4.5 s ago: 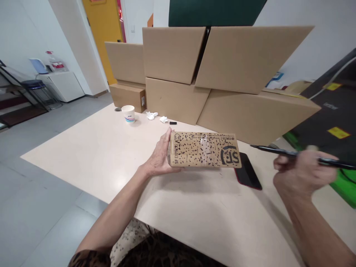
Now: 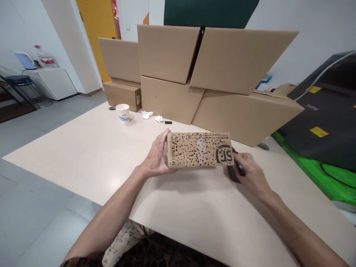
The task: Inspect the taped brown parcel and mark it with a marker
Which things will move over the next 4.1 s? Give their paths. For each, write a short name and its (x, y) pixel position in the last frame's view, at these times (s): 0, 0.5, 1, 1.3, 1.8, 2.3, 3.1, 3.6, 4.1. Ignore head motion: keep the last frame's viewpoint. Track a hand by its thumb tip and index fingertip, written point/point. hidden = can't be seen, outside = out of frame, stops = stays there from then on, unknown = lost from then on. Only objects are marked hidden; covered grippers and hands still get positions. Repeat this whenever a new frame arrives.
speckled brown parcel with yellow tape: (200, 150) (194, 144) (179, 140) (179, 144) (182, 144) (186, 137) (191, 138) (186, 140) (191, 140)
black marker pen: (238, 164) (226, 165) stops
left hand: (178, 170)/(168, 128) (179, 166)/(161, 125) (153, 129)/(159, 130) (156, 129)/(160, 133) (154, 129)/(158, 135) (141, 124)/(150, 121) (159, 138)/(162, 127) (164, 139)/(162, 128) (166, 146)/(153, 126)
right hand: (230, 162)/(224, 156) (219, 160)/(214, 154) (211, 142)/(202, 139) (206, 153)/(204, 147) (207, 157)/(200, 154) (222, 143)/(217, 135) (234, 138)/(227, 133) (221, 140)/(214, 137) (237, 133)/(222, 134)

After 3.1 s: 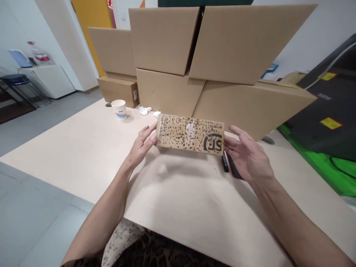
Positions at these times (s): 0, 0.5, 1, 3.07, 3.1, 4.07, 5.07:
speckled brown parcel with yellow tape: (190, 134) (185, 137) (190, 136) (210, 151) (210, 157) (203, 153) (195, 155)
left hand: (156, 135)/(159, 123) (161, 136)/(160, 125) (163, 144)/(151, 123) (164, 145)/(174, 132) (161, 143)/(174, 132) (171, 156)/(180, 138) (163, 135)/(166, 151)
right hand: (237, 134)/(230, 128) (223, 135)/(215, 133) (240, 127)/(224, 129) (226, 139)/(214, 137) (229, 137)/(213, 136) (244, 134)/(231, 131) unknown

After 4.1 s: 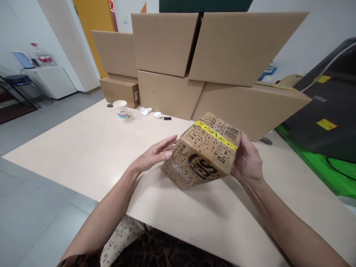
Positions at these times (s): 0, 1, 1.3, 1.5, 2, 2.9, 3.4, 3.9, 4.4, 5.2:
speckled brown parcel with yellow tape: (202, 151) (195, 154) (197, 157) (203, 154) (207, 140) (194, 142) (199, 136) (192, 134) (189, 137) (190, 130)
left hand: (171, 154)/(180, 138) (163, 134)/(166, 150) (168, 139)/(168, 147) (167, 137)/(170, 138) (163, 138)/(167, 140) (168, 137)/(160, 157) (162, 136)/(169, 140) (165, 141)/(165, 126) (165, 137)/(172, 139) (168, 139)/(174, 140)

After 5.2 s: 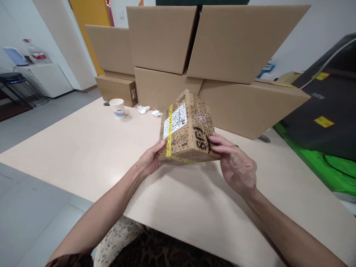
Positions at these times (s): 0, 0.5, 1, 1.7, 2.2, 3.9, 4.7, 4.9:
speckled brown parcel with yellow tape: (188, 129) (177, 127) (176, 149) (180, 139) (175, 150) (180, 153) (184, 156) (184, 156)
black marker pen: (223, 155) (223, 155) (223, 155) (223, 155) hidden (261, 150) (287, 156) (295, 162)
left hand: (166, 139)/(172, 139) (151, 129)/(160, 129) (162, 140)/(160, 142) (180, 169)/(154, 129) (147, 138)/(139, 128) (155, 135)/(150, 130) (191, 168)/(177, 148) (196, 162)/(180, 154)
right hand: (228, 157)/(214, 151) (224, 150)/(213, 147) (224, 177)/(207, 172) (188, 168)/(184, 165) (208, 148)/(206, 140) (238, 141)/(243, 141) (247, 129)/(237, 135) (232, 142)/(226, 134)

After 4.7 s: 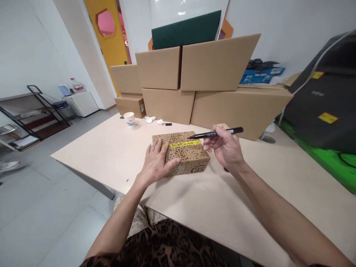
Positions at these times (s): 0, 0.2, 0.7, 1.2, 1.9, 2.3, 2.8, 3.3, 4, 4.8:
black marker pen: (216, 133) (215, 134) (216, 137) (217, 138) (211, 136) (210, 136) (215, 134) (212, 134) (223, 132) (209, 161)
black smartphone with red case: (226, 168) (226, 168) (226, 168) (226, 168) (226, 168) (226, 168) (226, 168) (226, 168) (226, 168) (227, 155)
left hand: (181, 160)/(172, 146) (184, 154)/(174, 150) (194, 157)/(184, 143) (193, 155)/(184, 142) (190, 153)/(181, 140) stops
right hand: (214, 124)/(213, 131) (203, 134)/(205, 130) (198, 136)/(206, 139) (196, 138)/(202, 144) (195, 135)/(200, 143) (196, 134)/(200, 142) (200, 132)/(203, 139) (198, 132)/(202, 139) (206, 127)/(210, 135) (214, 153)/(224, 146)

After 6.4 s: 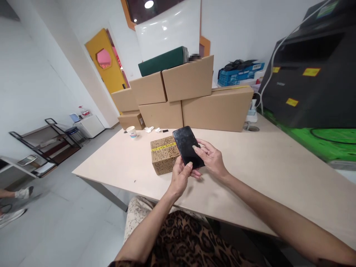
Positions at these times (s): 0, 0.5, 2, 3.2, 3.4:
black smartphone with red case: (189, 148) (188, 149) (216, 144) stops
left hand: (195, 162)/(190, 157) (193, 162)/(188, 155) (183, 165)/(176, 153) (172, 165)/(167, 155) (170, 164)/(166, 155)
right hand: (193, 147)/(193, 140) (192, 150)/(191, 142) (213, 145)/(221, 142) (214, 148)/(220, 147) (205, 153)/(205, 151)

